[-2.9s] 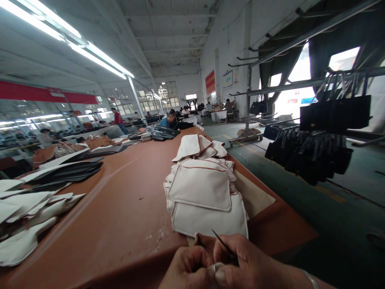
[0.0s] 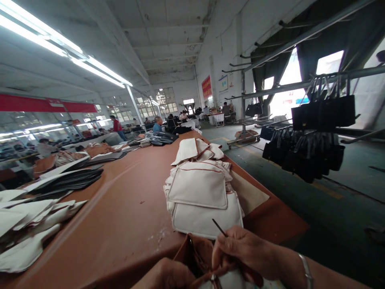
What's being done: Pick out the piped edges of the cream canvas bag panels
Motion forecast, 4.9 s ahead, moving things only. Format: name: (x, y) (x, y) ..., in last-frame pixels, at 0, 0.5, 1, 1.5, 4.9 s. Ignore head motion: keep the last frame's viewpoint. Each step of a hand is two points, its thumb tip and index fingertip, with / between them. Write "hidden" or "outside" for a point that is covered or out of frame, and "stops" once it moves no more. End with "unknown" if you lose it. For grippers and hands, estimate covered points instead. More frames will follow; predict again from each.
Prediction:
thin metal awl with red handle: (223, 232) (226, 226) (208, 242) (222, 236) (208, 148)
cream canvas bag panel with brown trim: (214, 273) (204, 279) outside (203, 279) (177, 143)
right hand: (216, 239)/(215, 273) (222, 257)/(225, 254) outside/(202, 274) (220, 274)/(211, 259) (195, 145)/(196, 146)

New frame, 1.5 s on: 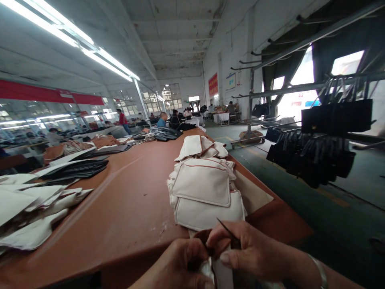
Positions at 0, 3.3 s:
thin metal awl with red handle: (228, 231) (215, 144)
cream canvas bag panel with brown trim: (217, 270) (184, 137)
left hand: outside/(209, 283) (200, 196)/(203, 191)
right hand: (226, 268)/(216, 252) (201, 141)/(202, 142)

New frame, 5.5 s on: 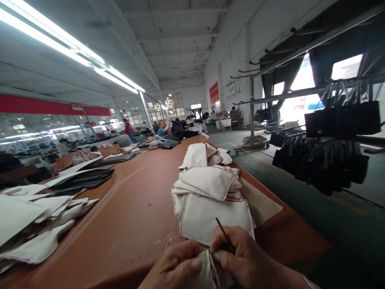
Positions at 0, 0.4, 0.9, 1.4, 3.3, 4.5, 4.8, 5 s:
thin metal awl with red handle: (226, 235) (228, 240) (230, 246) (235, 260) (240, 279) (221, 248) (221, 261) (226, 262)
cream canvas bag panel with brown trim: (209, 271) (225, 288) outside outside (221, 279) outside outside outside
right hand: (214, 262)/(217, 259) (229, 276)/(222, 269) (229, 288)/(230, 281) (235, 286)/(233, 286) outside (225, 286)/(217, 274) outside outside

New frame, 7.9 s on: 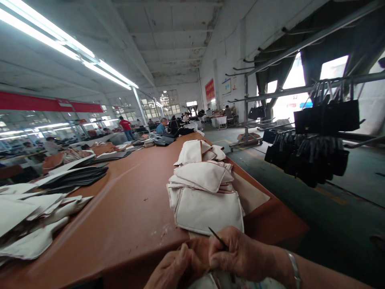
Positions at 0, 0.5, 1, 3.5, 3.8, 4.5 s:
thin metal awl with red handle: (218, 238) (211, 173) (208, 145) (228, 182) (229, 185) (240, 202)
cream canvas bag panel with brown trim: (205, 269) (189, 178) (182, 137) (189, 153) stops
cream canvas bag panel with brown trim: (202, 176) (202, 176) (202, 176) (196, 206) (196, 206) (231, 228)

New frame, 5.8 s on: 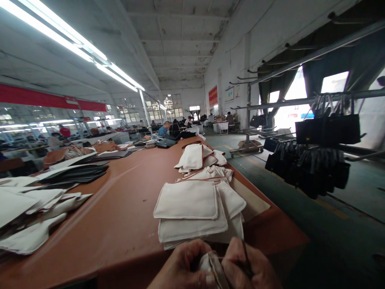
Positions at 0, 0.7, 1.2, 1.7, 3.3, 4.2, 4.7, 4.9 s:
thin metal awl with red handle: (246, 255) (225, 244) (222, 233) (233, 250) (236, 224) (219, 247) (224, 250) (226, 248)
cream canvas bag panel with brown trim: (212, 270) (219, 267) (221, 269) (218, 273) (226, 275) (209, 283) (218, 287) (219, 287)
left hand: (217, 281)/(212, 270) (217, 265)/(215, 270) (220, 269)/(215, 272) (218, 245)/(216, 275) unknown
right hand: (224, 262)/(226, 268) (223, 258)/(221, 262) (222, 274)/(222, 261) (230, 265)/(232, 273) (233, 253)/(230, 244) (217, 285)/(210, 270) (219, 284)/(221, 279) (218, 280)/(223, 275)

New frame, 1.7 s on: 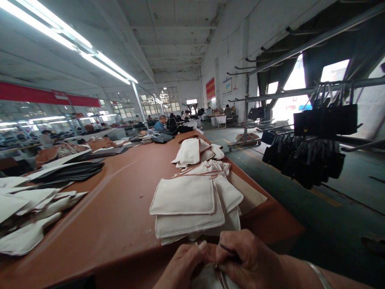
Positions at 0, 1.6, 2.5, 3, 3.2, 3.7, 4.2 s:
thin metal awl with red handle: (229, 250) (232, 223) (213, 248) (219, 250) (220, 248) (227, 259) hidden
cream canvas bag panel with brown trim: (212, 276) (221, 276) (202, 288) outside outside (210, 287) (210, 286)
right hand: (225, 267)/(227, 276) (228, 253)/(226, 243) outside/(204, 271) (213, 287)/(216, 281) (212, 284)/(217, 276) (220, 283)/(223, 287) outside

